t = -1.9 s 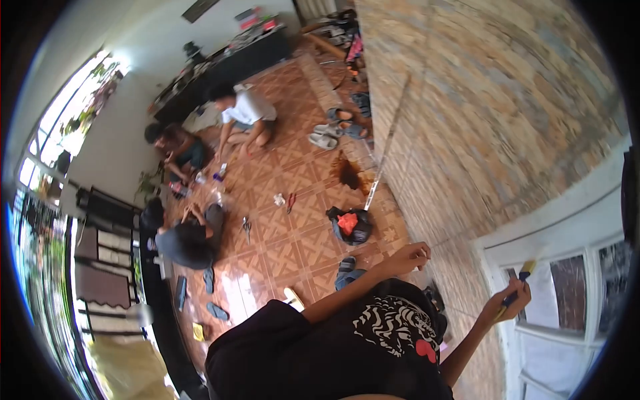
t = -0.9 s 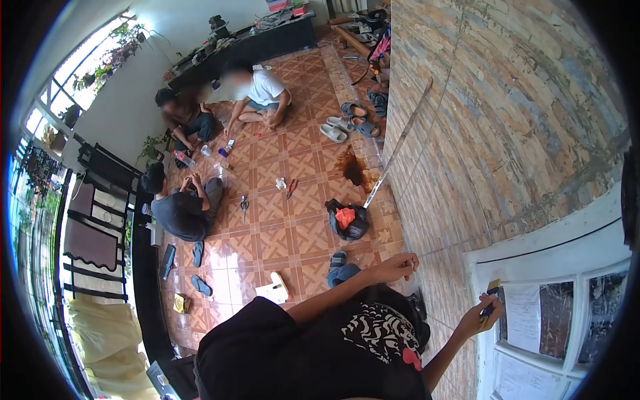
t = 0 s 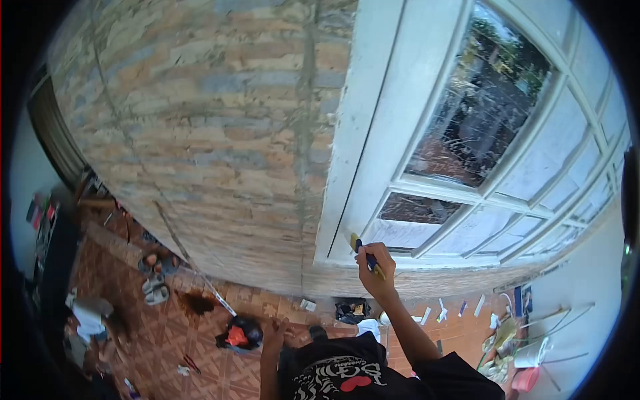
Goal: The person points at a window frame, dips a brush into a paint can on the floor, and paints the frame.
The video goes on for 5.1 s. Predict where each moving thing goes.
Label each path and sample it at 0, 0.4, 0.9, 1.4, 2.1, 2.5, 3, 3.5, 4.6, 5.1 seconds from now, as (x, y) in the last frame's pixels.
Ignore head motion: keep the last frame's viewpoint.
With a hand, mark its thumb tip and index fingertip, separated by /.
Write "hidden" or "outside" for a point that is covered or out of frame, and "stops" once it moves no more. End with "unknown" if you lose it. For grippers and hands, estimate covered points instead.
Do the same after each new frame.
blue and yellow paintbrush: (363, 251) (443, 167) (379, 224) (448, 159) (395, 209) (462, 90) (385, 224) (421, 129) (383, 242) (400, 214)
left hand: (286, 321)/(282, 322) (274, 302)/(272, 306) (276, 316)/(277, 317) (272, 311)/(273, 313) (269, 317)/(271, 318) (274, 314)/(276, 314) (270, 318)/(271, 318) (282, 309)/(282, 309) (274, 322)/(276, 322) (277, 318)/(281, 319)
right hand: (362, 251)/(366, 251) (442, 172)/(450, 174) (380, 230)/(386, 234) (453, 163)/(454, 171) (393, 205)/(402, 215) (472, 90)/(474, 103) (377, 217)/(384, 224) (416, 143)/(426, 139) (385, 240)/(386, 243) (398, 223)/(403, 219)

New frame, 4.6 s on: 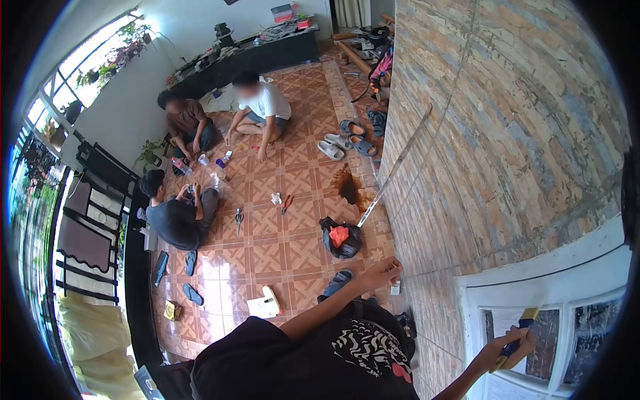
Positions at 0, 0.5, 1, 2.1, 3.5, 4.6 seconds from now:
blue and yellow paintbrush: (522, 328) (556, 326) (495, 324) (419, 325) (538, 317) (583, 289)
left hand: (401, 268)/(400, 270) (407, 270)/(405, 273) (399, 269)/(398, 271) (327, 265)/(331, 260) (369, 256)/(371, 263) (375, 253)/(377, 259)
right hand: (525, 329)/(521, 331) (551, 329)/(551, 331) (495, 325)/(494, 327) (418, 331)/(412, 330) (543, 306)/(540, 309) (580, 287)/(589, 284)

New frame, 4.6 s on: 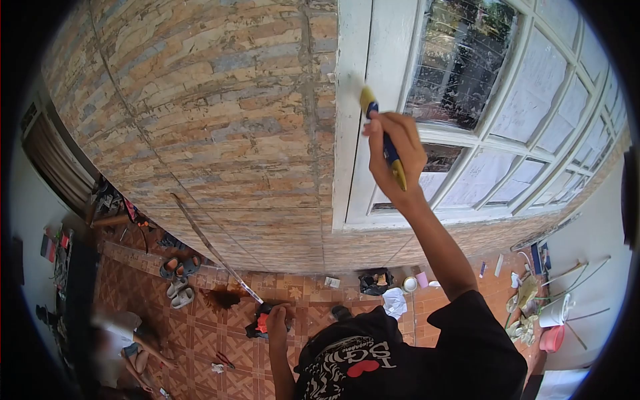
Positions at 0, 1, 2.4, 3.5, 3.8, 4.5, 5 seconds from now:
blue and yellow paintbrush: (377, 122) (354, 193) (361, 333) (433, 310) (416, 306) (359, 304) (388, 289)
left hand: (281, 307)/(288, 307) (287, 313)/(291, 310) (283, 361)/(285, 365) (365, 348)/(369, 355) (350, 337)/(354, 343) (298, 336)/(303, 340) (303, 327)/(306, 334)
right hand: (373, 126)/(375, 115) (354, 198)/(353, 192) (362, 330)/(362, 329) (445, 315)/(440, 309) (431, 305)/(424, 303) (378, 307)/(375, 305) (394, 306)/(391, 302)

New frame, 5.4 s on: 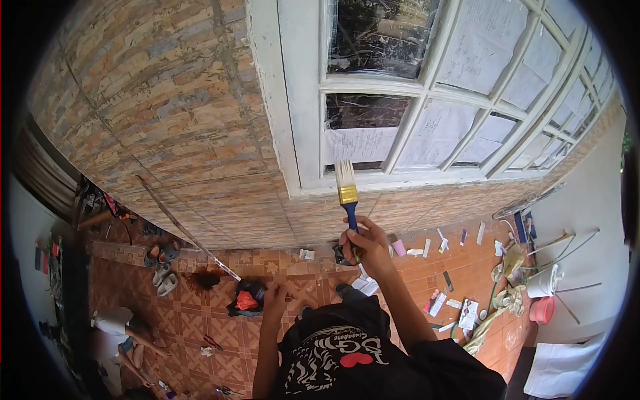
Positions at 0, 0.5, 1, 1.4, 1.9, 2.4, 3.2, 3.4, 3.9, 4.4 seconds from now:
blue and yellow paintbrush: (350, 209) (364, 113) (388, 112) (397, 110) (433, 121) (451, 125) (417, 125) (441, 120) (473, 127) (447, 122)
left hand: (285, 284)/(288, 291) (336, 245)/(338, 254) (339, 260)/(342, 265) (345, 259)/(349, 264) (354, 250)/(357, 257) stops
right hand: (351, 230)/(344, 219) (373, 127)/(361, 127) (396, 125)/(383, 126) (405, 122)/(393, 121) (439, 133)/(429, 131) (454, 137)/(446, 133) (425, 139)/(413, 137) (445, 133)/(435, 131) (472, 137)/(464, 133) (452, 134)/(444, 134)

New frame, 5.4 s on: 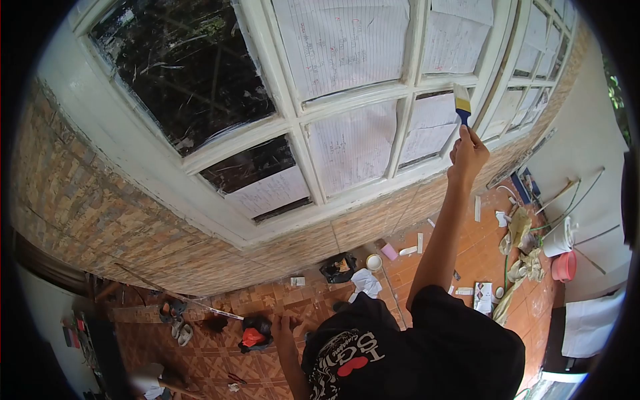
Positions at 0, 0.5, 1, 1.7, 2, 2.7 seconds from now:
blue and yellow paintbrush: (464, 117) (388, 126) (273, 189) (251, 268) (233, 274) (240, 308)
left hand: (284, 314)/(289, 317) (282, 315)/(288, 318) (273, 326)/(279, 327) (271, 337)/(280, 339) (257, 339)/(265, 341) (204, 356)/(208, 358)
right hand: (462, 126)/(458, 125) (392, 139)/(393, 136) (294, 198)/(283, 195) (267, 268)/(266, 266) (246, 279)/(248, 277) (241, 304)/(246, 306)

